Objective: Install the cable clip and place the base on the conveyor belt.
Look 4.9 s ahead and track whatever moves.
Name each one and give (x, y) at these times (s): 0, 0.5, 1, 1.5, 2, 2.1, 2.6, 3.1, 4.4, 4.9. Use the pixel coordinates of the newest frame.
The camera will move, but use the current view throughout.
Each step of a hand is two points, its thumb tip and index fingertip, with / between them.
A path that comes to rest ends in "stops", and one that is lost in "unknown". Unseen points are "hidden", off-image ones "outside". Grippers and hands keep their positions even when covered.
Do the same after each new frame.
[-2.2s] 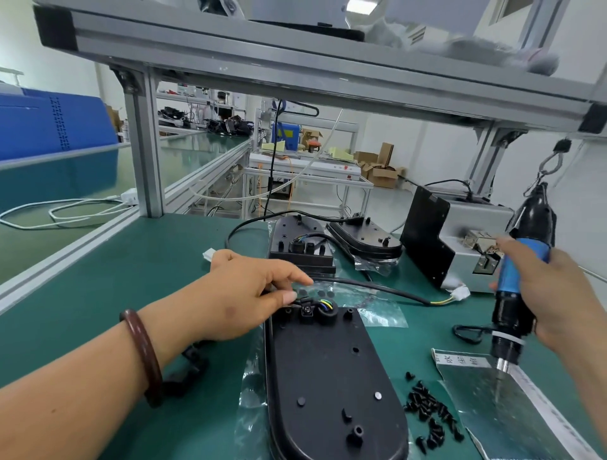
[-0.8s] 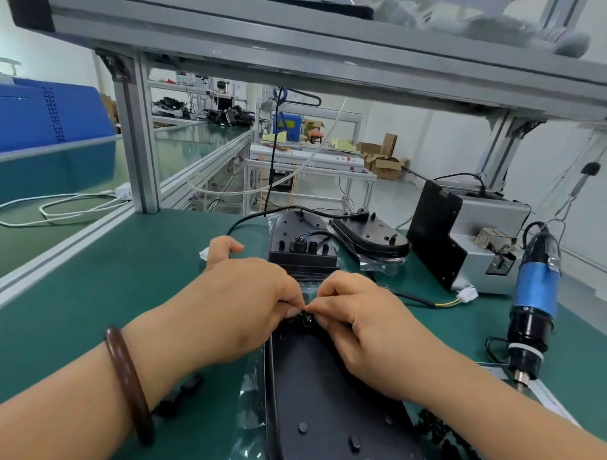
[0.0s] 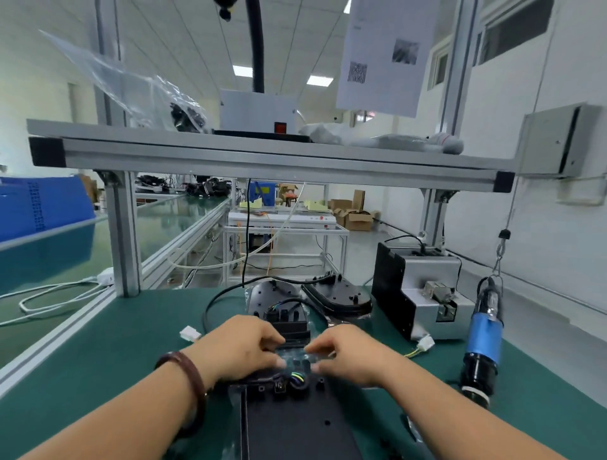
left hand: (286, 359)/(286, 338) (296, 373)/(302, 349) (309, 365)/(297, 364) (303, 365)/(297, 361) (302, 359)/(291, 358) (300, 360)/(289, 358) (300, 361)/(291, 358) (301, 361)/(289, 360) (302, 356)/(294, 338) (303, 312)/(318, 299)
right hand: (309, 364)/(301, 348) (305, 377)/(299, 340) (301, 366)/(303, 357) (302, 350)/(302, 355) (292, 349)/(291, 346) (288, 348)/(292, 347) (297, 346)/(298, 344) (292, 349)/(300, 347) (309, 320)/(312, 326) (333, 393)/(340, 391)

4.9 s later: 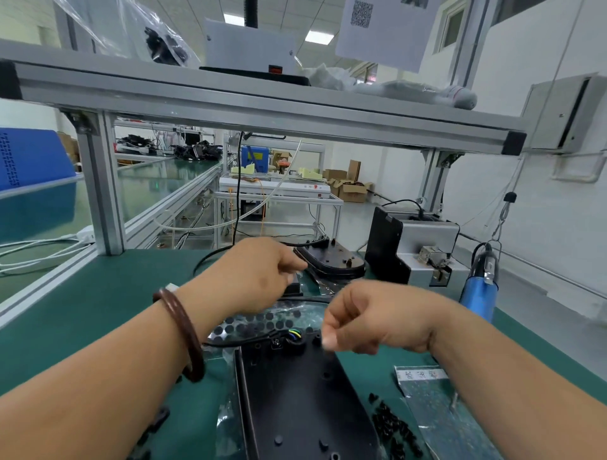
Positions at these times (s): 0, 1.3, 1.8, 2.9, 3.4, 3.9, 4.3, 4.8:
left hand: (295, 271)/(312, 259) (332, 371)/(340, 372) (325, 370)/(314, 382) (327, 381)/(312, 388) (162, 212)/(164, 211) (303, 232)/(356, 176) (258, 265)/(274, 268) (225, 389)/(245, 342)
right hand: (325, 350)/(333, 349) (331, 366)/(341, 377) (339, 329)/(340, 341) (337, 293)/(341, 310) (320, 283)/(317, 289) (332, 261)/(323, 258) (371, 327)/(349, 306) (339, 349)/(337, 357)

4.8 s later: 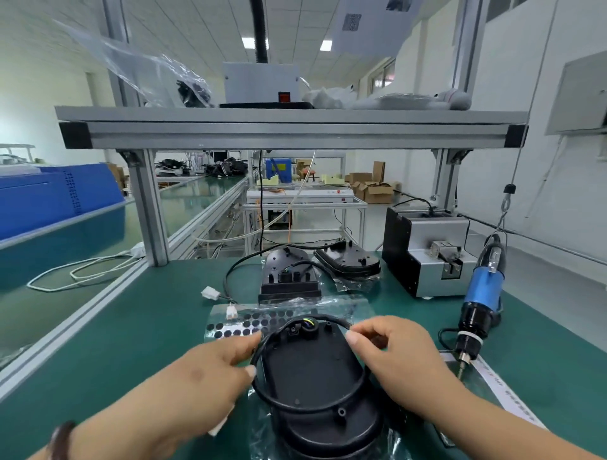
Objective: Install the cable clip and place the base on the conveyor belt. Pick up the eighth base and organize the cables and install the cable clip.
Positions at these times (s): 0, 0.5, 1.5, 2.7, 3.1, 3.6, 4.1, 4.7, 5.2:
black oval base with cable: (315, 381) (316, 385) (4, 318) outside outside hidden hidden hidden hidden
black oval base with cable: (288, 275) (288, 275) (288, 275) (288, 275) (288, 275) (288, 275) (294, 266) (277, 247) (269, 248)
left hand: (253, 363)/(268, 327) (271, 376)/(245, 327) outside outside (39, 249)/outside (256, 263)/(254, 256) (280, 260)/(284, 263) (262, 228)/(263, 232) (253, 221)/(264, 223)
right hand: (346, 332)/(346, 339) (358, 356)/(352, 338) (115, 275)/(108, 256) outside (73, 226)/(71, 235) (289, 232)/(287, 255) (318, 267)/(314, 260) (305, 233)/(301, 241) (296, 211)/(292, 233)

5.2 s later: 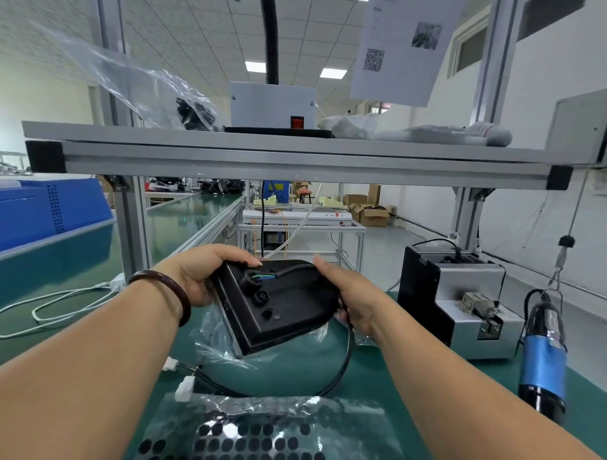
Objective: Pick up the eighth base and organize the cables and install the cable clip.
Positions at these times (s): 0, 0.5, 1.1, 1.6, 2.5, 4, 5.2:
black oval base with cable: (277, 302) (295, 269) (225, 272) (311, 451) outside outside outside
left hand: (258, 268)/(270, 268) (232, 249)/(264, 253) (221, 243)/(197, 244) (301, 421)/(261, 378) (297, 435)/(242, 371) (301, 187)/(273, 194) (279, 413)/(292, 401)
right hand: (311, 257)/(303, 280) (334, 243)/(325, 269) (331, 276)/(328, 306) (364, 253)/(353, 269) (356, 263)/(346, 272) (354, 279)/(373, 313) (354, 311)/(350, 313)

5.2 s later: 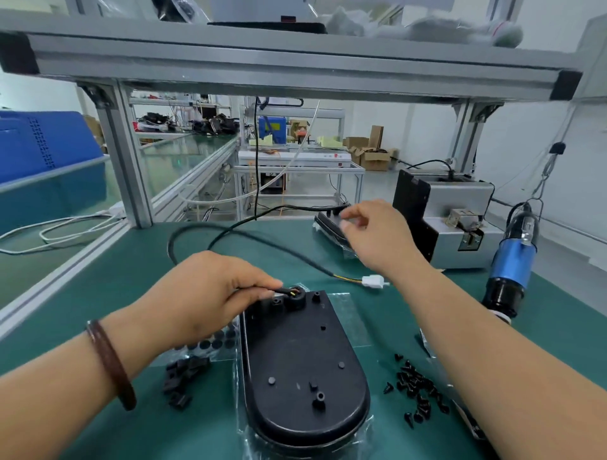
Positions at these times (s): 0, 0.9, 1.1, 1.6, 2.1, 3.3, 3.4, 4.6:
small black cable clip: hidden hidden hidden (198, 293) (261, 260) (288, 285) (287, 285) (279, 293)
left hand: (272, 293)/(284, 285) (187, 300)/(207, 300) (200, 278)/(210, 280) (198, 274)/(205, 271) (260, 268)/(260, 247) (274, 296)/(278, 295) (274, 296)/(278, 295) (273, 297)/(273, 289)
right hand: (343, 219)/(340, 223) (281, 296)/(282, 298) (282, 295)/(281, 297) (282, 295)/(281, 297) (274, 247)/(270, 256) (279, 277)/(284, 278) (278, 277)/(284, 280) (270, 284)/(276, 290)

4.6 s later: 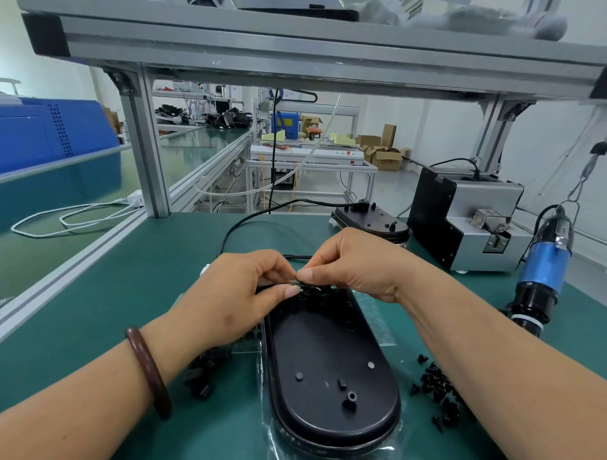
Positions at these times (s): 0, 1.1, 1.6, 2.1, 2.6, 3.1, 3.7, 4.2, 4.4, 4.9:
left hand: (297, 291)/(297, 282) (295, 289)/(309, 285) (296, 289)/(310, 284) (295, 294)/(309, 287) (315, 301)/(307, 283) (317, 300)/(312, 286) (313, 300)/(307, 282) (296, 289)/(304, 278) (293, 291)/(312, 282) (299, 290)/(309, 279)
right hand: (294, 277)/(300, 283) (391, 322)/(398, 319) (411, 358)/(419, 354) (324, 270)/(326, 267) (308, 289)/(313, 290) (305, 294)/(300, 278) (302, 296)/(308, 291) (297, 291)/(303, 293) (298, 291)/(302, 293) (305, 279)/(310, 279)

